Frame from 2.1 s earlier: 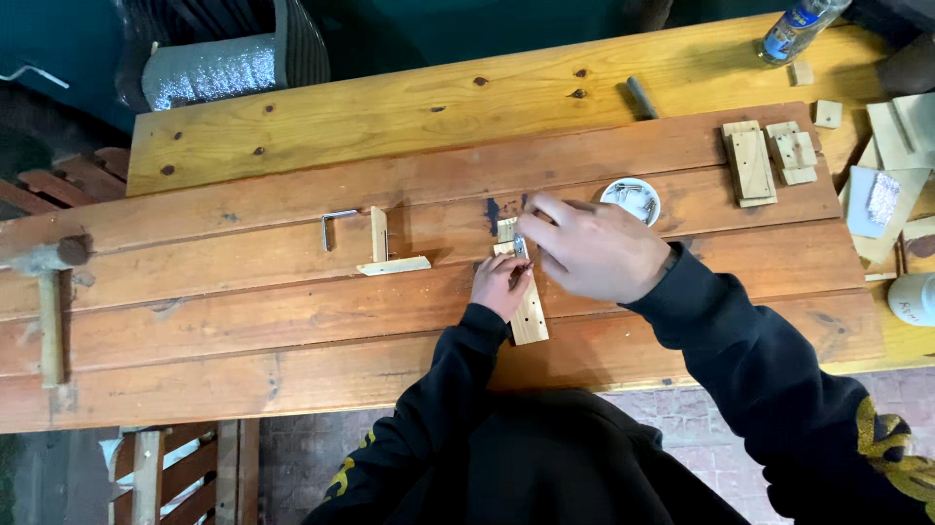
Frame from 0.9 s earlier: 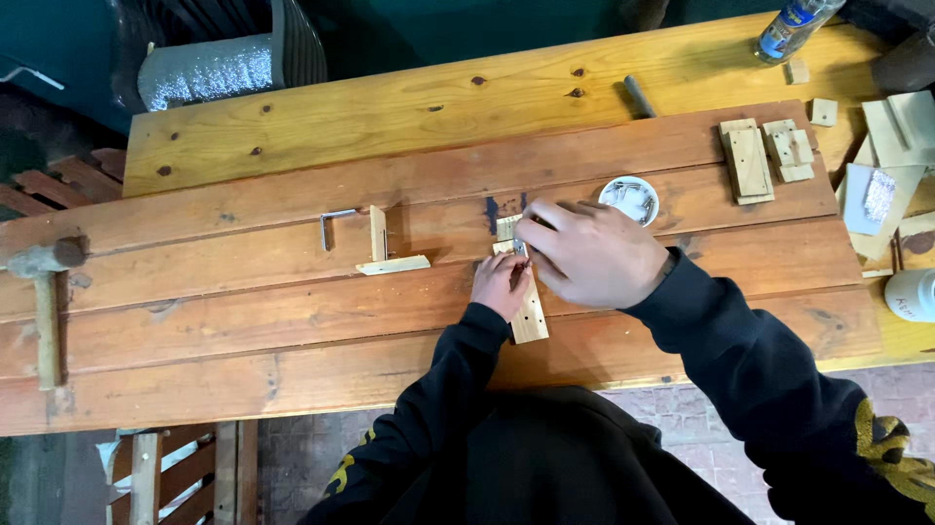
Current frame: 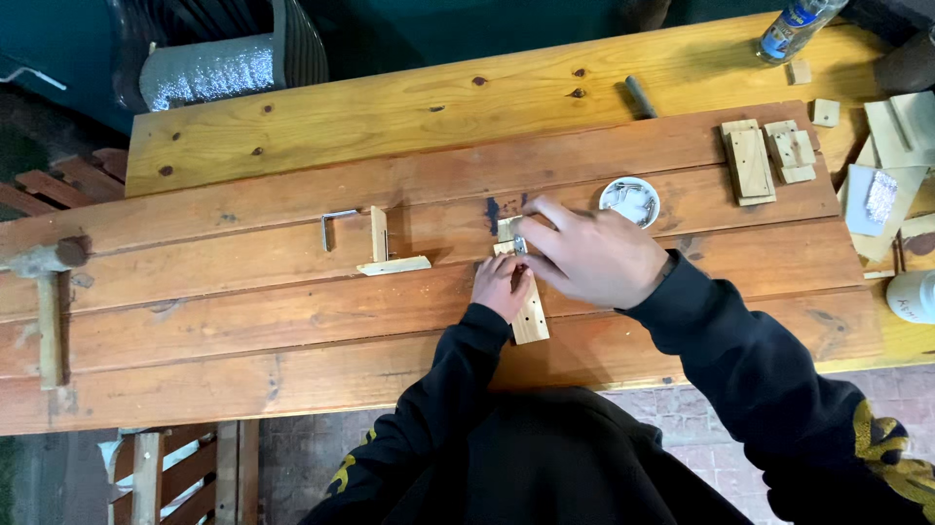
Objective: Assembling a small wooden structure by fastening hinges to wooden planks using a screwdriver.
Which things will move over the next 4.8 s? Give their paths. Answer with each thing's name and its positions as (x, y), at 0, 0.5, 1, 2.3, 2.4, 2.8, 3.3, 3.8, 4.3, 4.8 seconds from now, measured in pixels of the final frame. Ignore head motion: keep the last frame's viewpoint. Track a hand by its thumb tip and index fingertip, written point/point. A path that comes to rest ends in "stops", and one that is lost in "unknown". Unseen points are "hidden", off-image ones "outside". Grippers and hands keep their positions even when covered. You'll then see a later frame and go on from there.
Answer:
screwdriver with black and green handle: (565, 253) (596, 253) (622, 252) (591, 253) (590, 252) (627, 237) (581, 236) (573, 227) (543, 241) hidden
left hand: (529, 273)/(524, 267) (529, 273)/(527, 265) (530, 272)/(532, 264) (525, 259)/(520, 247) (524, 257)/(520, 249) stops
right hand: (531, 257)/(523, 233) (533, 255)/(524, 228) (651, 272)/(654, 254) (610, 292)/(627, 261) (610, 288)/(619, 266) (611, 240)/(631, 217) (570, 236)/(583, 217) (574, 221)/(597, 213) (557, 232)/(552, 225) (521, 240)/(529, 210)

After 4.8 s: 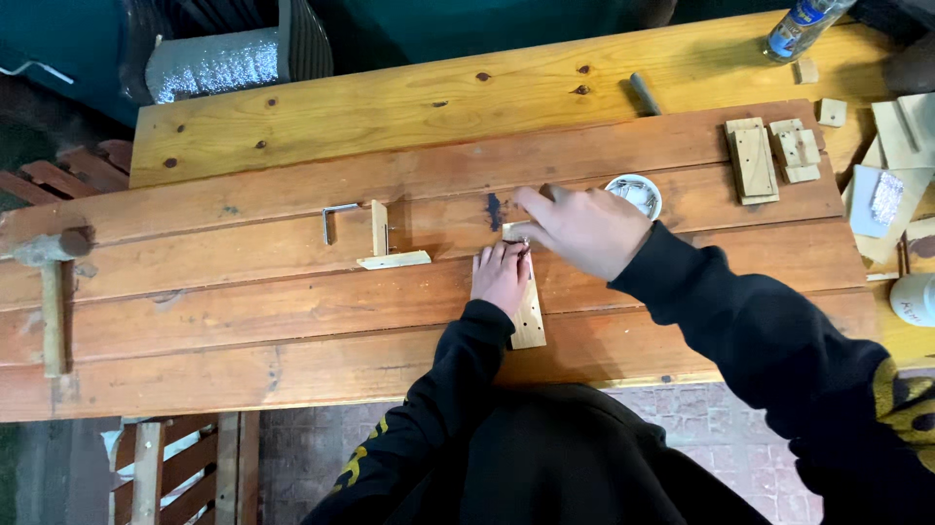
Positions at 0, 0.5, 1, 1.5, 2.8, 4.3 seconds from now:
left hand: (528, 260)/(523, 250) (525, 258)/(520, 251) (526, 256)/(522, 248) (527, 257)/(520, 248) (530, 258)/(526, 250) (547, 322)/(544, 318)
right hand: (518, 233)/(528, 203) (527, 244)/(525, 217) (541, 243)/(526, 214) (548, 239)/(523, 214) (545, 227)/(531, 208) (606, 285)/(613, 281)

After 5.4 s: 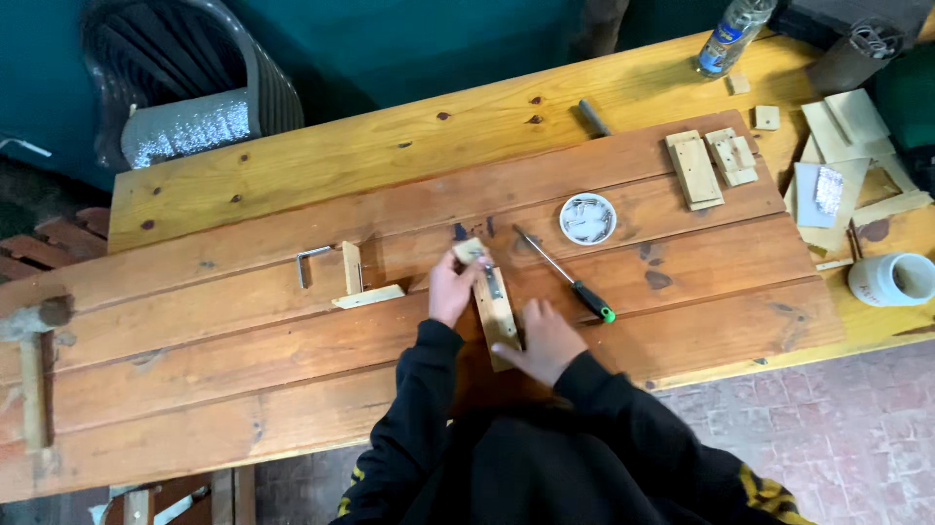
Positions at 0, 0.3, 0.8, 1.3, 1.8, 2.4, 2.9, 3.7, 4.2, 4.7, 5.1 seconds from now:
screwdriver with black and green handle: (567, 277) (567, 277) (567, 277) (567, 277) (567, 277) (567, 277) (567, 277) (580, 263) (529, 259) (514, 263) (509, 255)
long wooden plank with drilled holes: (498, 318) (489, 308) (656, 175) stops
small wooden block with metal hinge: (470, 252) (436, 243) (484, 260) (498, 267) (502, 272) (502, 275) (500, 278) (499, 297) (500, 301) stops
left hand: (486, 257)/(477, 246) (448, 247)/(424, 228) (496, 265)/(475, 240) (506, 271)/(490, 250) (511, 276)/(497, 254) (512, 278)/(496, 256) (511, 280)/(499, 261) (500, 297)/(495, 275) (498, 297)/(498, 263) stops
right hand: (492, 348)/(524, 313) (494, 351)/(506, 316) (646, 207)/(670, 193) (646, 204)/(665, 199) (684, 192)/(707, 184) (694, 184)/(712, 181) (650, 223)/(663, 214) (566, 262)/(582, 247) (520, 260)/(531, 234) (503, 265)/(503, 244) (499, 256)/(514, 243)

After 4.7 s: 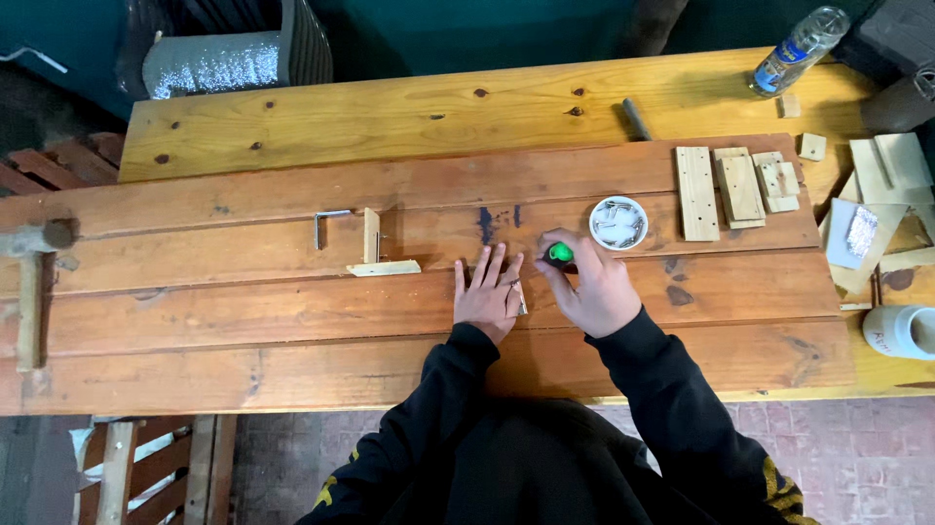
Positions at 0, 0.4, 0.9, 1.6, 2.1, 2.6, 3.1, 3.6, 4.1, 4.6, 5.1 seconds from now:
screwdriver with black and green handle: (549, 260) (545, 251) (529, 247) (517, 262) (515, 263) (517, 262) (520, 260) hidden hidden hidden hidden
left hand: (514, 290)/(521, 254) (521, 286)/(520, 256) (524, 286)/(519, 264) (518, 288)/(515, 253) (516, 285)/(513, 265) (523, 289)/(512, 279) stops
right hand: (537, 260)/(542, 239) (535, 251)/(553, 239) (557, 262)/(530, 255) (528, 264)/(504, 237) (513, 256)/(499, 226) (520, 261)/(497, 236) (531, 263)/(501, 233) (524, 267)/(496, 233) (524, 257)/(497, 234) (510, 269)/(498, 244) (524, 270)/(504, 249)

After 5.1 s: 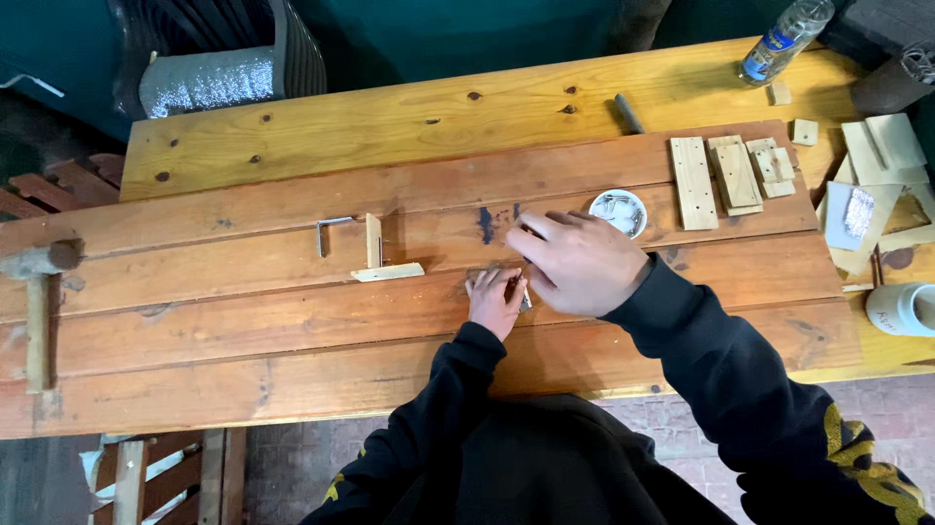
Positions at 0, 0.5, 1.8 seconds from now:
right hand: (532, 263)/(511, 244) (542, 265)/(520, 241) (589, 291)/(611, 278)

